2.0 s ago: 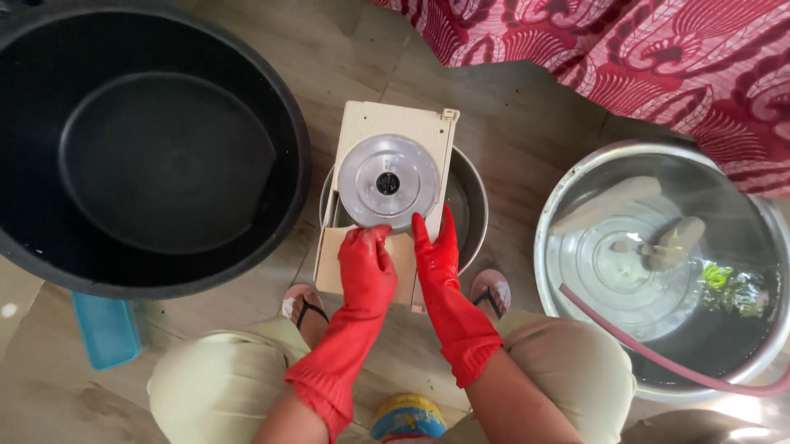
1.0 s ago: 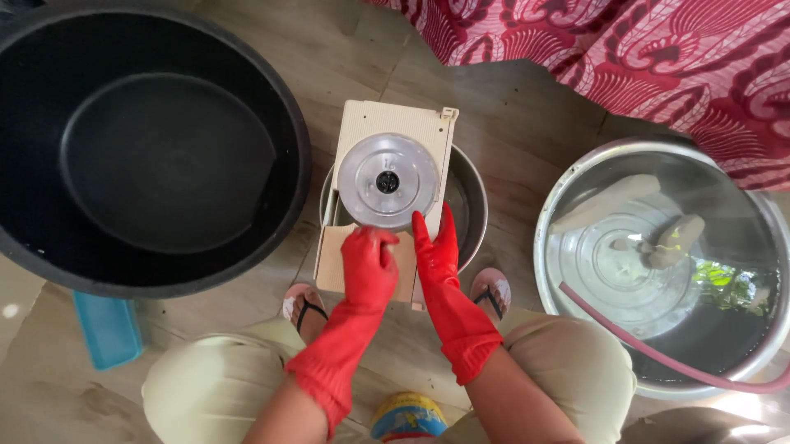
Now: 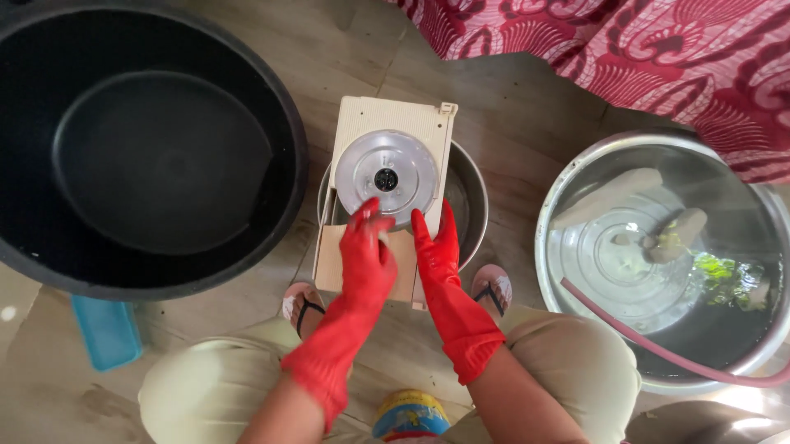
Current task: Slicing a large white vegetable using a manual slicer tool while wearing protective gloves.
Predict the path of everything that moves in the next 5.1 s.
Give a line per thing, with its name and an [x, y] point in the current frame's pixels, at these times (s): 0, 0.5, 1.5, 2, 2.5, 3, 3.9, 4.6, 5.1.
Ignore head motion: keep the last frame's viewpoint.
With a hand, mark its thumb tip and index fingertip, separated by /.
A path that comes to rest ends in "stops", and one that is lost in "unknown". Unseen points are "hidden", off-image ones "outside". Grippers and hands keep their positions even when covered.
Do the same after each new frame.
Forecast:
left hand: [379, 236]/[392, 223] [384, 227]/[398, 197] [390, 213]/[406, 181] [390, 214]/[410, 183] [392, 207]/[412, 175] [394, 210]/[416, 180] [394, 192]/[416, 166] [369, 178]/[376, 154] [396, 218]/[387, 187]

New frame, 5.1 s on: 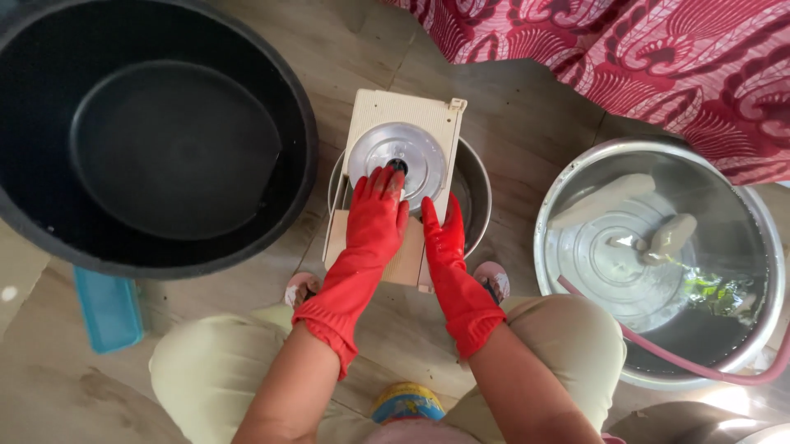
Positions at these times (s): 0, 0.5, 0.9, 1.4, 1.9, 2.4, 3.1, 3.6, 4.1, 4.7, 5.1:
left hand: [407, 204]/[400, 173] [381, 201]/[382, 168] [387, 222]/[397, 183] [390, 224]/[404, 184] [390, 218]/[407, 179] [388, 222]/[407, 187] [399, 189]/[415, 153] [397, 185]/[417, 154] [398, 184]/[417, 153] [398, 168]/[415, 139] [393, 180]/[414, 156]
right hand: [424, 200]/[454, 196] [422, 200]/[454, 196] [430, 190]/[456, 193] [441, 185]/[457, 188] [437, 195]/[457, 191] [430, 193]/[456, 192] [429, 195]/[455, 193] [431, 196]/[456, 194] [427, 193]/[455, 192] [429, 192]/[456, 190] [427, 215]/[454, 196]

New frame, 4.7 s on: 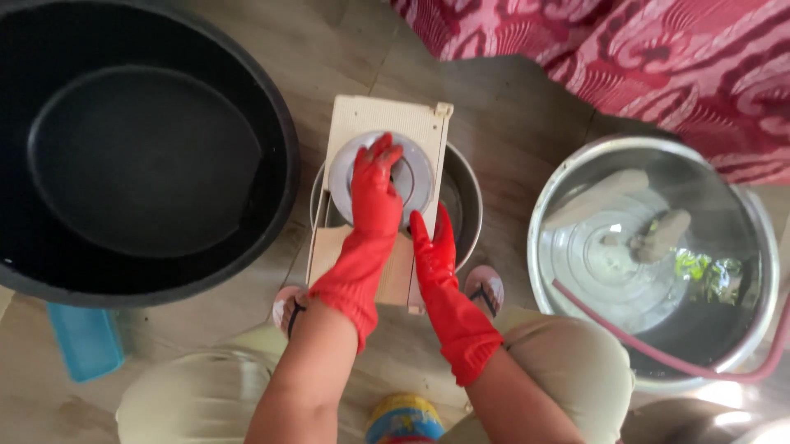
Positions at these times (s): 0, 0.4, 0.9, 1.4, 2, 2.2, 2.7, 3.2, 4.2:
left hand: [384, 177]/[401, 147] [379, 192]/[400, 167] [385, 192]/[403, 167] [386, 189]/[407, 169] [391, 173]/[406, 148] [383, 215]/[403, 190] [384, 208]/[402, 185] [389, 205]/[406, 181] [394, 197]/[385, 169]
right hand: [418, 206]/[446, 200] [417, 229]/[444, 205] [414, 207]/[447, 200] [410, 207]/[441, 201] [413, 203]/[444, 198] [413, 204]/[445, 197] [414, 203]/[445, 198] [413, 204]/[443, 197] [410, 214]/[445, 203]

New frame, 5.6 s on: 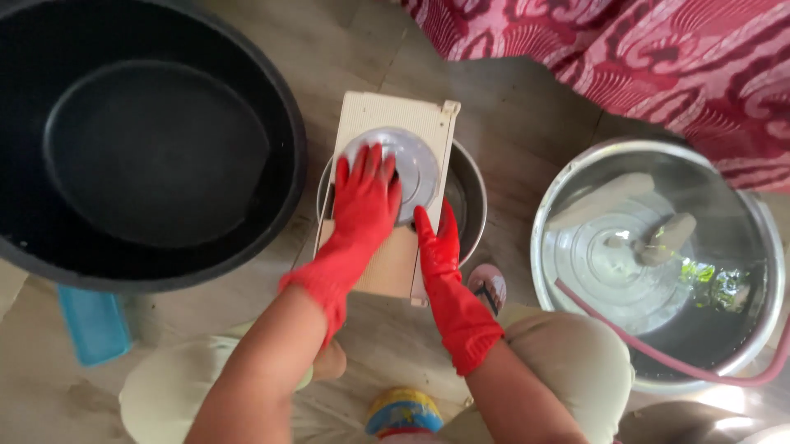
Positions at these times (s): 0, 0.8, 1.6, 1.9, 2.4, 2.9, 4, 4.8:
left hand: [397, 191]/[392, 164] [395, 231]/[391, 198] [395, 179]/[389, 150] [396, 233]/[396, 199] [396, 233]/[395, 198] [395, 234]/[391, 200] [381, 263]/[379, 231] [387, 241]/[392, 214]

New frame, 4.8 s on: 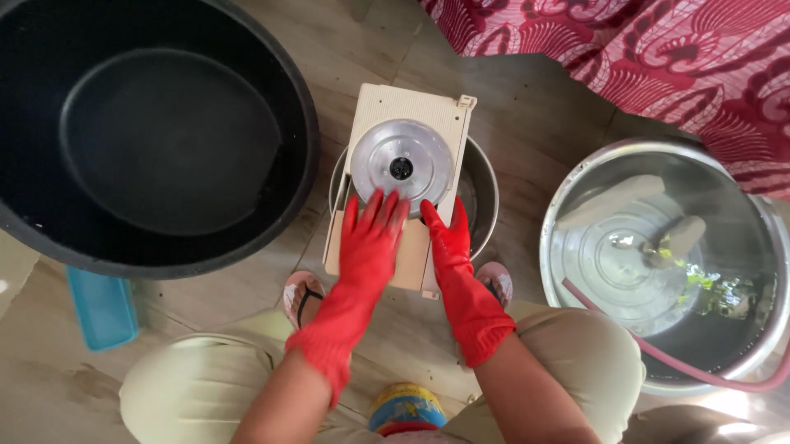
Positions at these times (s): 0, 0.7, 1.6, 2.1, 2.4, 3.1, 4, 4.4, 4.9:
left hand: [400, 229]/[407, 202] [404, 198]/[407, 169] [397, 223]/[402, 194] [398, 224]/[403, 197] [397, 223]/[401, 197] [395, 236]/[401, 208] [398, 231]/[403, 203] [402, 196]/[406, 168] [399, 211]/[404, 183]

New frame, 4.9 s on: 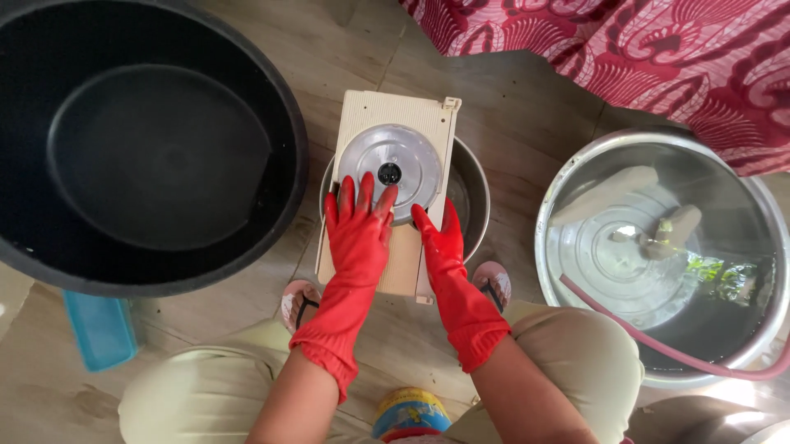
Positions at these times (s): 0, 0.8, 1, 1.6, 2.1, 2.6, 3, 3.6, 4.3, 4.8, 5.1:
cream slicer with round metal disc: [388, 191] [388, 191] [388, 191] [388, 191] [410, 187] [400, 189] [396, 187] [397, 191] [396, 197] [376, 204] [369, 215]
small white vegetable piece: [390, 211] hidden hidden [543, 169] hidden hidden hidden hidden hidden hidden hidden
long peeled white vegetable: [604, 194] [604, 194] [604, 194] [604, 194] [604, 194] [604, 194] [601, 201] [570, 231] [580, 229] [600, 164] [519, 149]
left hand: [390, 218]/[394, 190] [407, 299]/[414, 274] [402, 300]/[413, 284] [485, 198]/[499, 162] [435, 206]/[436, 175] [430, 210]/[426, 182] [426, 212]/[420, 186] [423, 217]/[417, 189] [416, 220]/[415, 190] [401, 223]/[395, 189] [432, 190]/[453, 189]
right hand: [412, 205]/[449, 201] [449, 234]/[459, 216] [457, 236]/[466, 220] [553, 148]/[543, 152] [645, 236]/[653, 241] [571, 210]/[590, 199] [557, 227]/[552, 242] [546, 240]/[570, 233] [561, 234]/[574, 226] [562, 191]/[598, 158] [504, 132]/[522, 100]

